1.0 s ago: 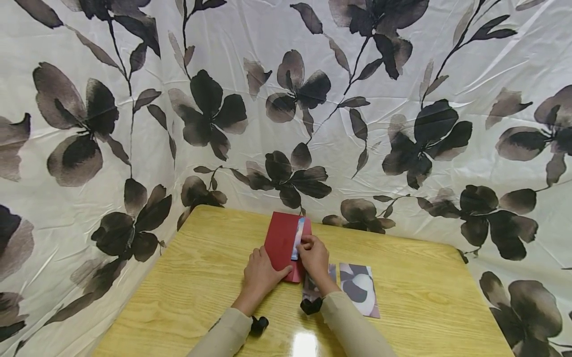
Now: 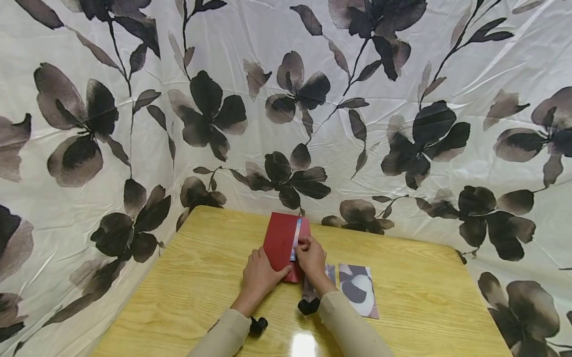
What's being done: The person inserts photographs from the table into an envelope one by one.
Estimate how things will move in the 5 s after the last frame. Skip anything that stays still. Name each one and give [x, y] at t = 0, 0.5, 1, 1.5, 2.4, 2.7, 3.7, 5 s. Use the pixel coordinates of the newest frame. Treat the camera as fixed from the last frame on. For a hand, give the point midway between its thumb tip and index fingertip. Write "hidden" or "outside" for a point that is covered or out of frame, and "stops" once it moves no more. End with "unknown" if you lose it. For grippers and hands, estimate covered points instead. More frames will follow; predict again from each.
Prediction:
right hand: [288, 241] [287, 239] [290, 240] [298, 242] [328, 253] [337, 258] [358, 286] [359, 299]

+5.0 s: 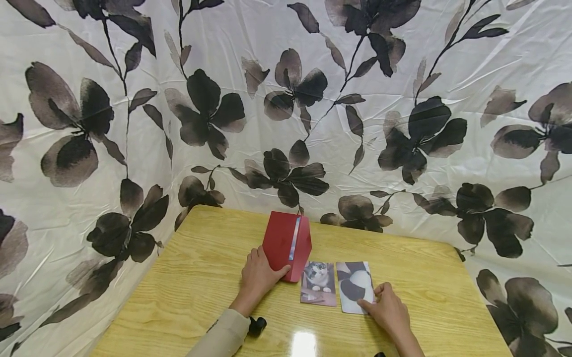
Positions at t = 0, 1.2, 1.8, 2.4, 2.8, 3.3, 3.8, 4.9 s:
black-and-white cat close-up photograph: [356, 288] [359, 280] [358, 260] [343, 248] [333, 243] [317, 240] [311, 239] [308, 239]
right hand: [358, 296] [365, 287] [363, 269] [347, 258] [338, 253] [322, 250] [316, 249] [313, 248]

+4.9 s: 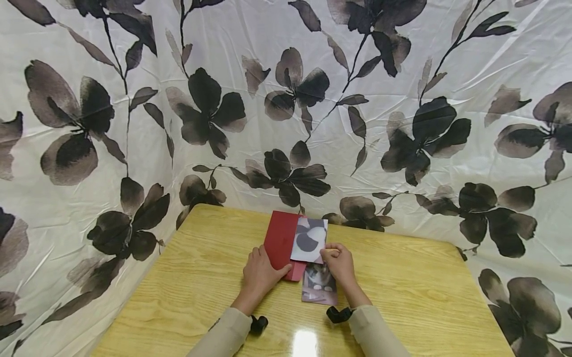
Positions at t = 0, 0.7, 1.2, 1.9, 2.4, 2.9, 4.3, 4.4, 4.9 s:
black-and-white cat close-up photograph: [309, 240] [306, 239] [303, 238] [301, 238] [300, 238] stops
right hand: [314, 248] [309, 246] [303, 244] [298, 244] [296, 243] [292, 242] [287, 242] [288, 242] [299, 249]

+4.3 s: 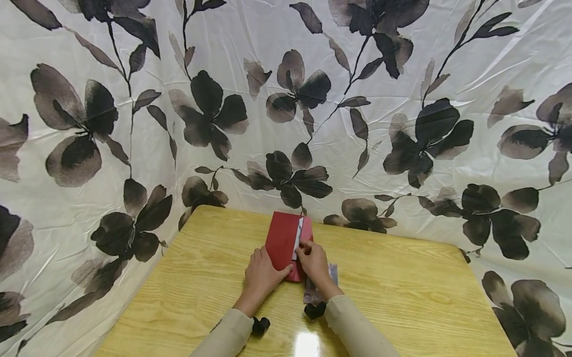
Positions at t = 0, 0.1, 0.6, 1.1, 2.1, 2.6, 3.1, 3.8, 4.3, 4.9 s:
gray-and-white kitten photograph: [314, 288] [314, 288] [314, 288] [314, 288] [314, 288] [324, 287] [324, 286] [330, 279] [336, 263] [330, 249]
right hand: [289, 243] [290, 244] [301, 250] [316, 258] [325, 285] [324, 293] [324, 292] [333, 287] [341, 271] [334, 260]

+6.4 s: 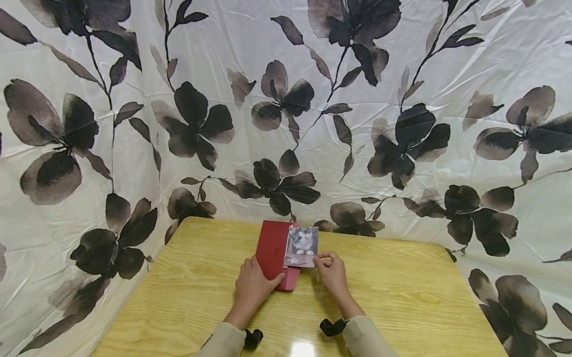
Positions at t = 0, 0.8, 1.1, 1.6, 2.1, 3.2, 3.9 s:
gray-and-white kitten photograph: [301, 247] [297, 247] [295, 247] [292, 247] [289, 246] [288, 246] [288, 253]
right hand: [306, 257] [298, 255] [294, 254] [286, 254] [282, 252] [279, 253] [302, 254]

